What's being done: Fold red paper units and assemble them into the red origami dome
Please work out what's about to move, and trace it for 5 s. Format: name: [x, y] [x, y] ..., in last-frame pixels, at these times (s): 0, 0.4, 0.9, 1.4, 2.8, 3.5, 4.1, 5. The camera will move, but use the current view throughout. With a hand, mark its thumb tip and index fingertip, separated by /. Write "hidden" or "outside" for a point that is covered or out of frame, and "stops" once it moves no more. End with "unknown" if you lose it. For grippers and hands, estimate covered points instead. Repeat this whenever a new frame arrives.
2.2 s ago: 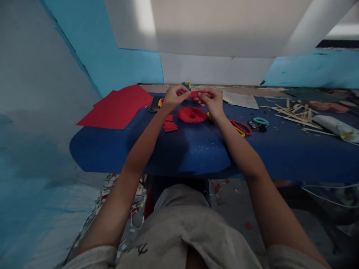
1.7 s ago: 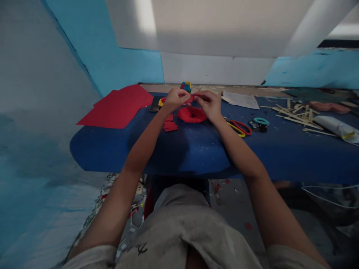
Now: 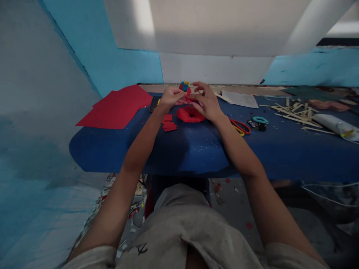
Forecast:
small red paper piece: [188, 94] [192, 93] [191, 96] [192, 95] [195, 97] [196, 99] [194, 99] [190, 94]
left hand: [186, 92]/[187, 97] [190, 93]/[190, 96] [189, 98]/[189, 101] [190, 96]/[191, 99] [192, 96]/[193, 100] [193, 98]/[194, 102] [190, 100]/[189, 102] [188, 92]/[190, 94]
right hand: [189, 104]/[188, 98] [193, 92]/[193, 96] [192, 93]/[193, 98] [191, 95]/[196, 93] [197, 94]/[198, 95] [197, 99]/[197, 97] [192, 103]/[191, 102] [189, 101]/[186, 93]

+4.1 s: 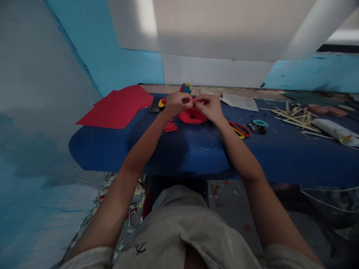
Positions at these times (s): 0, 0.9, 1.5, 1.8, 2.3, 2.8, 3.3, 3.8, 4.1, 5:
left hand: [191, 101]/[190, 103] [189, 93]/[191, 95] [194, 90]/[193, 93] [193, 94]/[194, 95] [193, 92]/[194, 94] [190, 99]/[192, 102] [191, 103]/[191, 105] [194, 100]/[194, 102] [192, 102]/[193, 104] [190, 103]/[190, 104]
right hand: [194, 104]/[192, 104] [190, 103]/[188, 95] [196, 91]/[197, 95] [194, 92]/[196, 96] [200, 92]/[198, 92] [192, 100]/[193, 100] [193, 101]/[193, 102] [195, 98]/[195, 100] [192, 102]/[192, 104] [190, 104]/[191, 102]

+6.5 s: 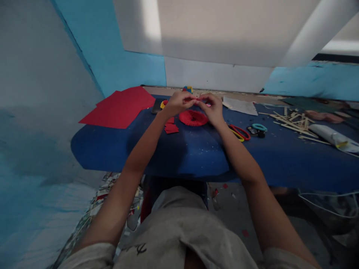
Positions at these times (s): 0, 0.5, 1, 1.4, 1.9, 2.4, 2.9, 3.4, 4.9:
small red paper piece: [196, 100] [196, 101] [194, 103] [197, 99] [197, 115] hidden hidden hidden hidden
small red paper piece: hidden hidden hidden hidden [168, 120] [169, 121] [173, 102] [194, 101] [199, 105]
left hand: [196, 100]/[196, 101] [195, 102]/[194, 101] [195, 103]/[192, 105] [194, 99]/[195, 100] [173, 123]/[172, 121] [167, 118]/[172, 118] [171, 104]/[172, 103] [190, 99]/[191, 104] [195, 109]/[198, 107]
right hand: [195, 101]/[197, 100] [198, 101]/[197, 101] [194, 104]/[194, 104] [199, 99]/[198, 101] [200, 114]/[198, 116] [217, 103]/[213, 103] [207, 108]/[205, 102] [197, 100]/[194, 102] [196, 108]/[200, 104]

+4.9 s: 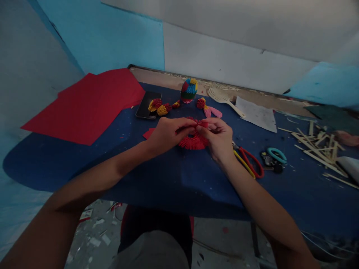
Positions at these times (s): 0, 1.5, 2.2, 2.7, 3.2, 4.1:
small red paper piece: [201, 125] [189, 127] [191, 130] [196, 125] [194, 129] [193, 129]
left hand: [194, 130]/[199, 127] [188, 131]/[186, 129] [191, 128]/[191, 129] [193, 130]/[196, 128] [193, 128]/[194, 128] [193, 127]/[187, 128]
right hand: [196, 129]/[203, 122] [198, 136]/[188, 133] [197, 135]/[189, 134] [196, 131]/[196, 126] [199, 128]/[196, 129] [193, 135]/[191, 125]

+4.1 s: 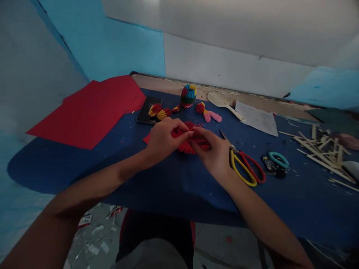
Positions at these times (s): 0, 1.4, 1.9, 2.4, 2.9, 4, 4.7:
left hand: [192, 132]/[186, 132] [186, 134]/[188, 139] [186, 132]/[188, 138] [188, 134]/[189, 140] [190, 138]/[188, 144] [194, 135]/[195, 142] [190, 135]/[191, 144]
right hand: [191, 139]/[190, 129] [195, 136]/[189, 135] [195, 140]/[184, 137] [192, 136]/[193, 133] [193, 138]/[195, 129] [197, 133]/[196, 136] [192, 140]/[199, 127]

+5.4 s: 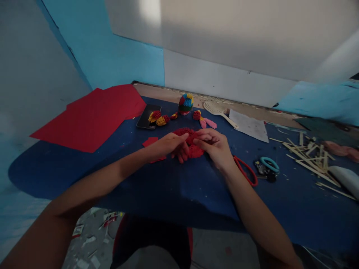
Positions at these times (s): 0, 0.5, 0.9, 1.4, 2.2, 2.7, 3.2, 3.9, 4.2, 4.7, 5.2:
left hand: [192, 132]/[188, 155] [190, 142]/[188, 152] [191, 143]/[191, 146] [190, 145]/[191, 148] [185, 143]/[181, 151] [186, 143]/[190, 149] [184, 143]/[188, 147] [189, 142]/[191, 144] [189, 140]/[190, 142] [185, 142]/[187, 145] [184, 140]/[184, 146]
right hand: [193, 141]/[195, 136] [196, 136]/[194, 133] [193, 140]/[194, 138] [192, 144]/[190, 141] [189, 143]/[186, 143] [193, 148]/[186, 145] [192, 144]/[190, 143] [197, 134]/[193, 135] [194, 139]/[194, 133] [191, 142]/[195, 135] [189, 142]/[187, 142]

